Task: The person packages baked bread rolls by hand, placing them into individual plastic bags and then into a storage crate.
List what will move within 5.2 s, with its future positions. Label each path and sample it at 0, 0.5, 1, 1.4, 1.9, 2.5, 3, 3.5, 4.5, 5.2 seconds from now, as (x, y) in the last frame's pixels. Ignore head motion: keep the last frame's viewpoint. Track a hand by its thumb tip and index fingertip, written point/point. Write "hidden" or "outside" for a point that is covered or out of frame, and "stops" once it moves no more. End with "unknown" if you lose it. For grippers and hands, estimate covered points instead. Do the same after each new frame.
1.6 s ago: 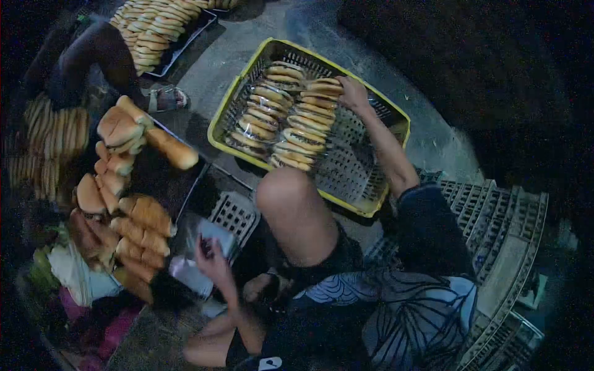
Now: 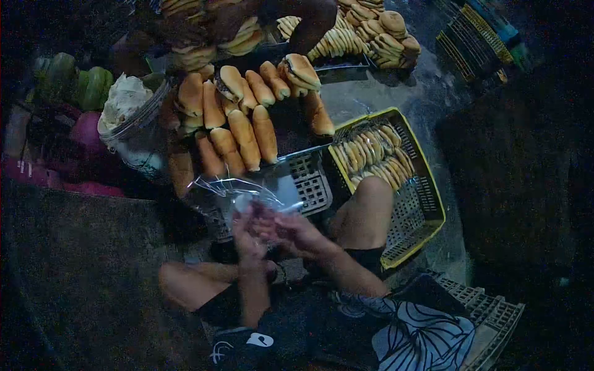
golden filled bread roll: (318, 114) (306, 160) (257, 217) (244, 216) (400, 209) (384, 220) (375, 226) stops
golden filled bread roll: (265, 134) (265, 134) (265, 134) (265, 134) (265, 134) (265, 134) (265, 134) (265, 134) (251, 231) (252, 221)
clear plastic bag: (239, 199) (194, 205) (238, 219) (245, 225) (401, 209) (385, 220) (375, 226) stops
clear plastic bag: hidden hidden hidden hidden hidden (256, 198) (296, 224) (274, 171) (178, 209) (253, 231)
left hand: (239, 213)/(243, 200) (177, 221)/(187, 191) (237, 241)/(244, 208) (262, 231)/(264, 216) (376, 238)/(370, 211) (279, 189)/(270, 187) (294, 243)/(292, 239) (298, 238)/(281, 222) (195, 229)/(198, 204) (262, 248)/(261, 234)
right hand: (287, 205)/(268, 201) (324, 175)/(324, 157) (279, 230)/(293, 199) (288, 224)/(296, 210) (401, 223)/(411, 209) (367, 218)/(373, 214) (304, 258)/(303, 250) (323, 197)/(304, 179) (268, 238)/(260, 185) (269, 235)/(274, 217)

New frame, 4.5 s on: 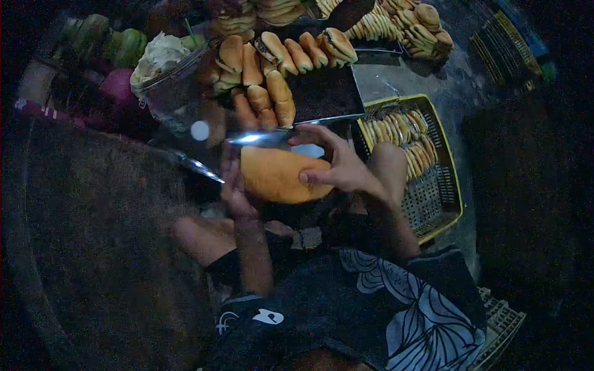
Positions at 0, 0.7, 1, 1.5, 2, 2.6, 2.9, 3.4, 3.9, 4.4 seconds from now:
golden filled bread roll: (283, 174) (282, 171) (270, 140) (402, 204) (394, 201) hidden hidden hidden hidden hidden
golden filled bread roll: (280, 97) (280, 97) (280, 97) (280, 97) (280, 97) (280, 97) (280, 97) (284, 93) (269, 172) (262, 168)
clear plastic bag: (213, 144) (281, 175) (251, 145) (397, 205) (390, 202) hidden hidden hidden hidden hidden
clear plastic bag: hidden hidden hidden hidden (295, 155) (335, 189) (312, 141) (204, 160) (237, 165) (265, 176)
left hand: (228, 163)/(233, 142) (289, 198)/(289, 185) (330, 188)/(314, 172) (321, 148)/(314, 139) (311, 152)/(305, 154) (333, 208)/(328, 203) (347, 211)/(345, 196) (192, 172)/(202, 153) (227, 178)/(236, 151) (272, 184)/(274, 170)
right hand: (301, 178)/(299, 128) (298, 185)/(305, 167) (363, 206)/(386, 147) (411, 217)/(417, 209) (400, 208)/(406, 204) (332, 212)/(335, 204) (352, 151)/(336, 141) (291, 114)/(296, 94) (293, 175)/(301, 150) (300, 178)/(305, 159)

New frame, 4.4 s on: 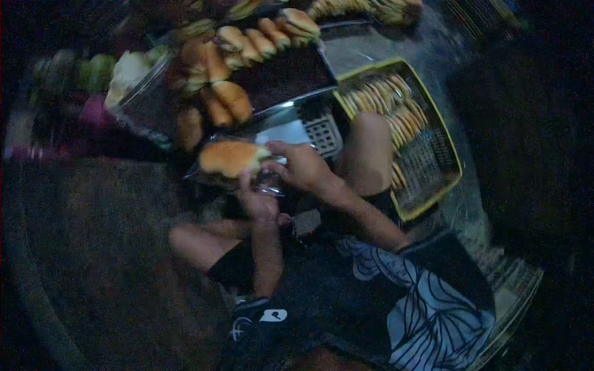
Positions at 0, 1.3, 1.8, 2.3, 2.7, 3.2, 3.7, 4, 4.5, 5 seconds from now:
golden filled bread roll: (232, 158) (407, 163) stops
golden filled bread roll: (233, 99) (233, 99) (233, 99) (226, 98) (235, 152) (242, 159) (271, 161) (257, 160) (239, 160) (382, 56)
clear plastic bag: (232, 165) (407, 163) stops
clear plastic bag: hidden (297, 135) (274, 141) (179, 165) (182, 162) (197, 156) (183, 147) (202, 135) (240, 163) (396, 62)
left hand: (246, 172)/(247, 158) (297, 156)/(299, 154) (310, 181)/(308, 166) (174, 176)/(177, 160) (172, 182)/(178, 151) (212, 179)/(224, 150) (193, 172)/(202, 142) (232, 174)/(247, 149) (230, 178)/(240, 158) (347, 100)/(355, 88)
right hand: (273, 161)/(274, 141) (321, 172)/(316, 162) (320, 142)/(297, 140) (229, 117)/(231, 91) (252, 148)/(247, 118) (252, 151)/(272, 123) (285, 166)/(298, 142) (272, 166)/(278, 155) (259, 172)/(259, 166) (387, 121)/(408, 76)

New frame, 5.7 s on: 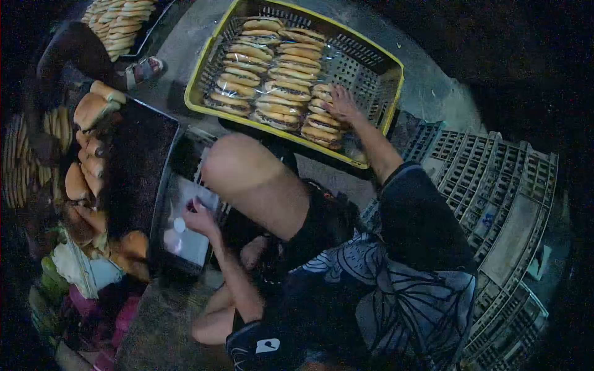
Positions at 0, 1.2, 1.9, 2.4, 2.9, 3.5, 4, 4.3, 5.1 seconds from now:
golden filled bread roll: (134, 245) (134, 245) (133, 251) (161, 284) (157, 297) (341, 77) (338, 79) stops
clear plastic bag: (184, 224) (185, 256) (160, 320) (159, 294) (164, 303) (341, 77) (338, 79) stops
clear plastic bag: hidden hidden hidden hidden hidden (189, 223) (187, 219) (190, 247) (163, 326)
left hand: (198, 194)/(191, 201) (213, 278)/(203, 277) (162, 341)/(152, 325) (169, 318)/(158, 294) (177, 292)/(171, 279) (183, 209)/(177, 209) (184, 210)/(183, 210) (200, 268)/(198, 257) (165, 325)/(163, 316)
right hand: (322, 102)/(332, 84) (198, 258)/(188, 251) (143, 275)/(134, 257) (171, 318)/(152, 281) (184, 329)/(159, 300) (352, 89)/(353, 70) (309, 71)/(317, 56) (224, 276)/(210, 268) (166, 305)/(153, 292)

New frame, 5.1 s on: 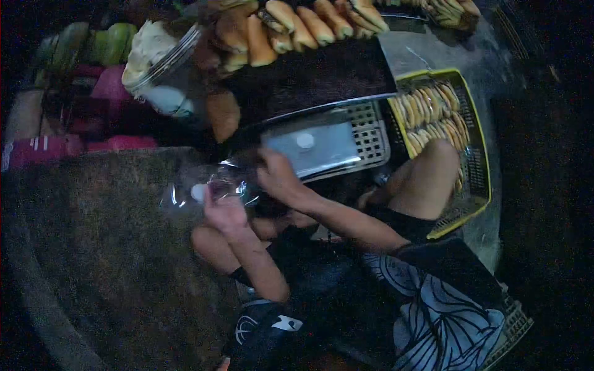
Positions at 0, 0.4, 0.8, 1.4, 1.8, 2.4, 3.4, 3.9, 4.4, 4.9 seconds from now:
golden filled bread roll: (223, 113) (242, 112) (279, 189) (283, 183) (481, 133) (459, 163) hidden hidden hidden hidden
clear plastic bag: (209, 190) (189, 196) (232, 182) (288, 188) (471, 120) (458, 163) hidden hidden hidden hidden
clear plastic bag: hidden hidden hidden hidden hidden (316, 143) (333, 161) (357, 179) (336, 105) (231, 135)
left hand: (212, 192)/(223, 182) (172, 211)/(179, 186) (224, 210)/(231, 168) (299, 195)/(305, 177) (451, 200)/(455, 161) (342, 141)/(325, 139) (353, 177)/(352, 173) (360, 199)/(356, 195) (344, 164)/(333, 150) (210, 153)/(223, 130)
right hand: (247, 176)/(246, 153) (242, 121)/(244, 106) (297, 198)/(300, 149) (335, 208)/(348, 165) (486, 175)/(504, 154) (462, 167)/(469, 164) (353, 196)/(354, 181) (368, 202)/(374, 193) (393, 137)/(363, 123) (367, 23)/outside

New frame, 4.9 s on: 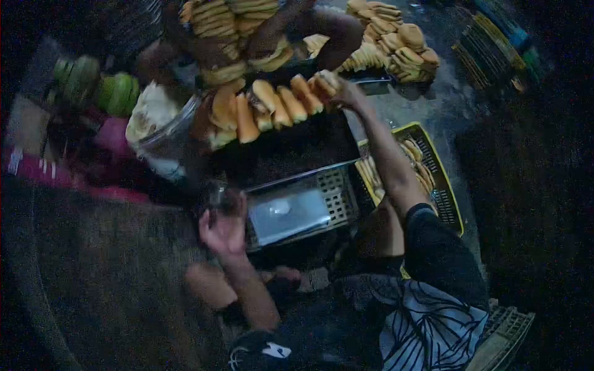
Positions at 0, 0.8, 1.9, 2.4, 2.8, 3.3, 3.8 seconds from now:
golden filled bread roll: (327, 84) (289, 246) (283, 233) (317, 233) (460, 194) (441, 206) (433, 204)
clear plastic bag: (221, 199) (229, 225) (277, 236) (308, 235) (460, 194) (441, 206) (433, 204)
left hand: (206, 211)/(215, 195) (237, 248)/(232, 216) (250, 257)/(274, 238) (339, 234)/(327, 214) (426, 211)/(423, 181) (321, 192)/(312, 178) (318, 197)/(308, 189)
right hand: (329, 100)/(333, 77) (322, 266)/(311, 263) (306, 262)/(301, 250) (361, 293)/(364, 251) (458, 206)/(468, 196) (445, 210)/(451, 210) (444, 222)/(443, 220)

